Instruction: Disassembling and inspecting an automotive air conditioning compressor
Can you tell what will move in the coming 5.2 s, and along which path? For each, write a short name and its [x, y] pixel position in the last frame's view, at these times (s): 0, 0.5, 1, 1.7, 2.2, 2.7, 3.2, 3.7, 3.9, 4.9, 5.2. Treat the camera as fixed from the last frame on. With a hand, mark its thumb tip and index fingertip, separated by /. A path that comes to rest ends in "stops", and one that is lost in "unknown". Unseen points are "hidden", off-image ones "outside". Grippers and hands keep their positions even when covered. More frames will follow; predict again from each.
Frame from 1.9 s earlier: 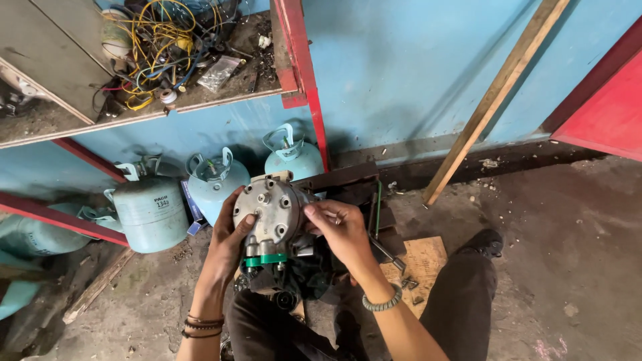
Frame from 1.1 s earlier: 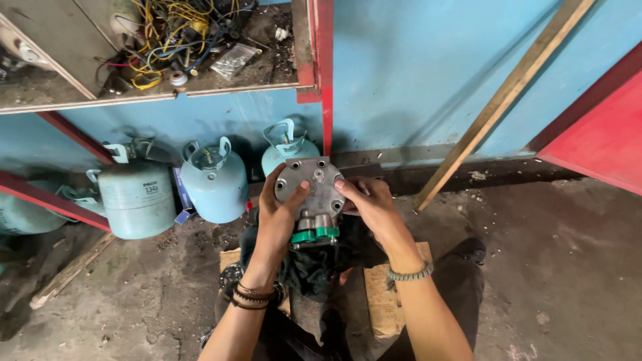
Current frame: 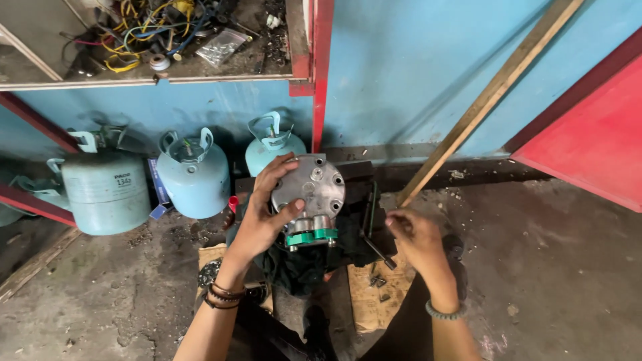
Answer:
silver AC compressor with green port caps: [310, 197] [302, 195] stops
Y-shaped socket wrench: [365, 239] [366, 235] [370, 230] [373, 204] [395, 195] [341, 171] [300, 177] [337, 175] [341, 160] [292, 111] [285, 113]
left hand: [309, 206]/[299, 163] [294, 202]/[287, 163] [282, 202]/[283, 167] [281, 202]/[285, 167] [284, 196]/[285, 164] [287, 197]/[281, 164] [287, 196]/[278, 166] [288, 196]/[280, 167] [290, 196]/[281, 167] [289, 192]/[277, 156] [291, 192]/[279, 156]
right hand: [385, 221]/[386, 215] [372, 247]/[374, 240] [379, 233]/[380, 224] [394, 214]/[392, 204] [407, 203]/[393, 209] [366, 173]/[361, 156] [331, 177]/[328, 163] [362, 174]/[360, 163] [363, 161]/[361, 153] [320, 113]/[315, 111] [318, 113]/[313, 113]

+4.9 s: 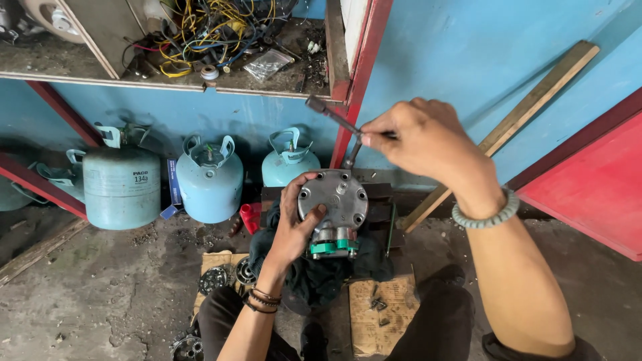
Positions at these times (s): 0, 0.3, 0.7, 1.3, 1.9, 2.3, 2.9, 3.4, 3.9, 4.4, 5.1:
silver AC compressor with green port caps: [333, 209] [337, 209] [339, 210] [343, 207] [341, 206] [346, 209] [343, 211] [339, 209] [333, 211] [328, 211] [328, 211]
Y-shaped socket wrench: [359, 134] [359, 135] [330, 143] [322, 146] [318, 153] [341, 187] [329, 189] [410, 152] [399, 201] [380, 206] [376, 210]
left hand: [328, 208]/[318, 173] [329, 208]/[320, 173] [326, 209]/[300, 173] [330, 207]/[305, 173] [329, 207]/[309, 171] [309, 196]/[317, 176] [311, 197]/[321, 174] [308, 196]/[319, 173] [311, 195]/[319, 178] [305, 202]/[294, 209] [317, 197]/[316, 196]
right hand: [373, 139]/[365, 136] [373, 139]/[365, 137] [334, 148]/[333, 149] [325, 151]/[322, 160] [321, 164]/[318, 170] [344, 196]/[339, 185] [332, 196]/[328, 187] [411, 168]/[408, 152] [408, 208]/[406, 197] [389, 212]/[383, 204] [387, 216]/[376, 207]

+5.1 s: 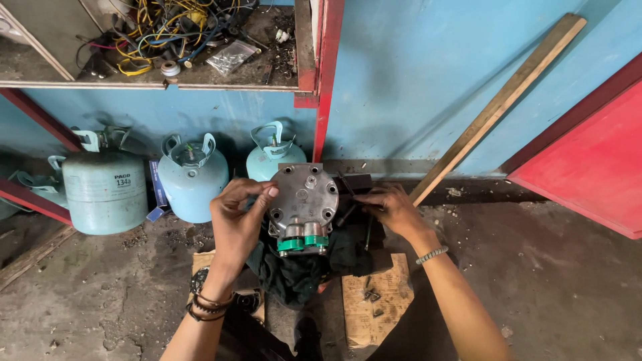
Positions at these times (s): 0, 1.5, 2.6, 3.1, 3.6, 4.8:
handful of dark bolts: [371, 296] [371, 296] [371, 296] [371, 296] [355, 287] hidden
left hand: [277, 191]/[277, 190] [284, 282]/[286, 273] [372, 295]/[374, 290] [354, 301]/[350, 289] [350, 287]/[342, 273] [352, 266]/[355, 272]
right hand: [363, 206]/[350, 197] [433, 259]/[418, 266] [394, 290]/[392, 289] [366, 325]/[364, 325] [353, 310]/[356, 308] unknown

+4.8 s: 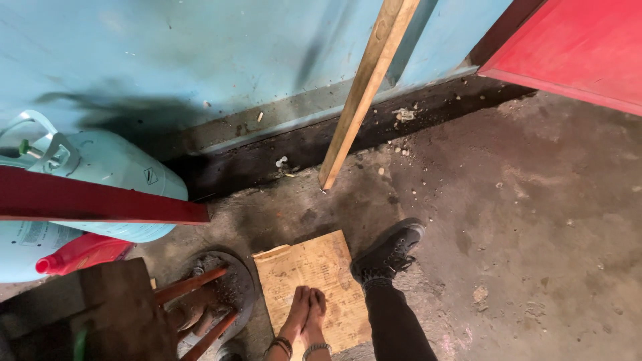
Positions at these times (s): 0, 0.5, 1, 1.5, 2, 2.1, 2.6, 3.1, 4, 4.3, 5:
handful of dark bolts: hidden [337, 256] outside outside outside outside outside outside hidden hidden hidden
left hand: [306, 287]/[312, 293] [335, 240]/[342, 237] [257, 301]/[272, 292] outside outside outside outside outside outside outside outside

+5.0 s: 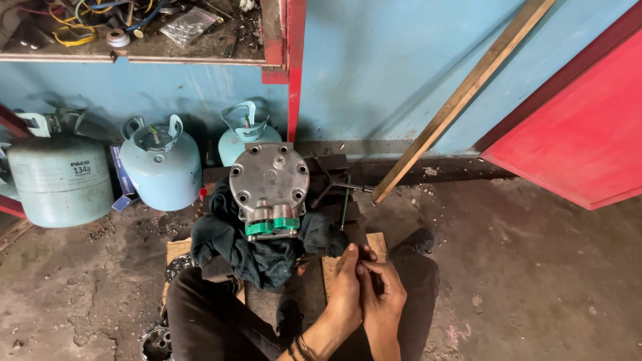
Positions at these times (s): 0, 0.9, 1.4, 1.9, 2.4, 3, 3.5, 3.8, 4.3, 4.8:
handful of dark bolts: hidden [353, 238] [352, 235] [357, 239] [362, 243] [351, 249] [346, 246] [343, 244] [339, 241] [356, 238]
left hand: [351, 249]/[368, 255] [345, 216]/[354, 233] [344, 218]/[357, 227] [366, 204]/[357, 196] [353, 219]/[362, 230] [343, 228]/[351, 238] [337, 227]/[340, 229] [335, 224]/[343, 230] [336, 230]/[346, 220] [343, 225]/[354, 215]
right hand: [359, 273]/[360, 266] [380, 265]/[375, 259] [357, 250]/[361, 236] [377, 268]/[375, 261] [361, 247]/[361, 232] [355, 255]/[355, 250] [360, 212]/[363, 204] [365, 223]/[359, 205] [364, 227]/[364, 209] [351, 253]/[348, 235]

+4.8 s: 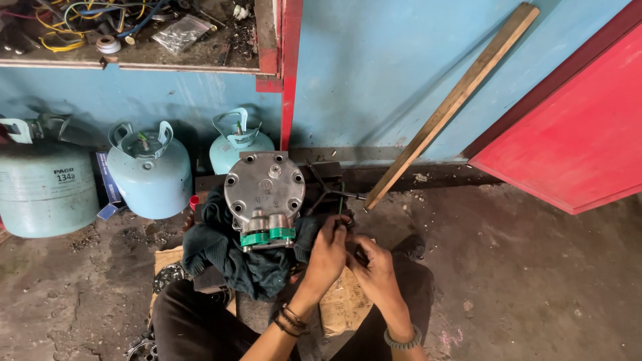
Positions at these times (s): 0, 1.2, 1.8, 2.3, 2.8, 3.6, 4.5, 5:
handful of dark bolts: [350, 243] hidden hidden [357, 253] [382, 290] hidden hidden [362, 240]
left hand: [338, 230]/[348, 219] [344, 225]/[340, 216] [365, 249]/[368, 246] [353, 237]/[361, 243] [377, 273]/[383, 284] [342, 250]/[342, 262] [332, 268]/[330, 272] [353, 296]/[339, 305]
right hand: [345, 258]/[343, 239] [360, 272]/[358, 264] [395, 271]/[392, 266] [368, 271]/[366, 264] [423, 291]/[418, 286] [401, 277]/[395, 273] [359, 297]/[357, 295] [341, 236]/[344, 226]

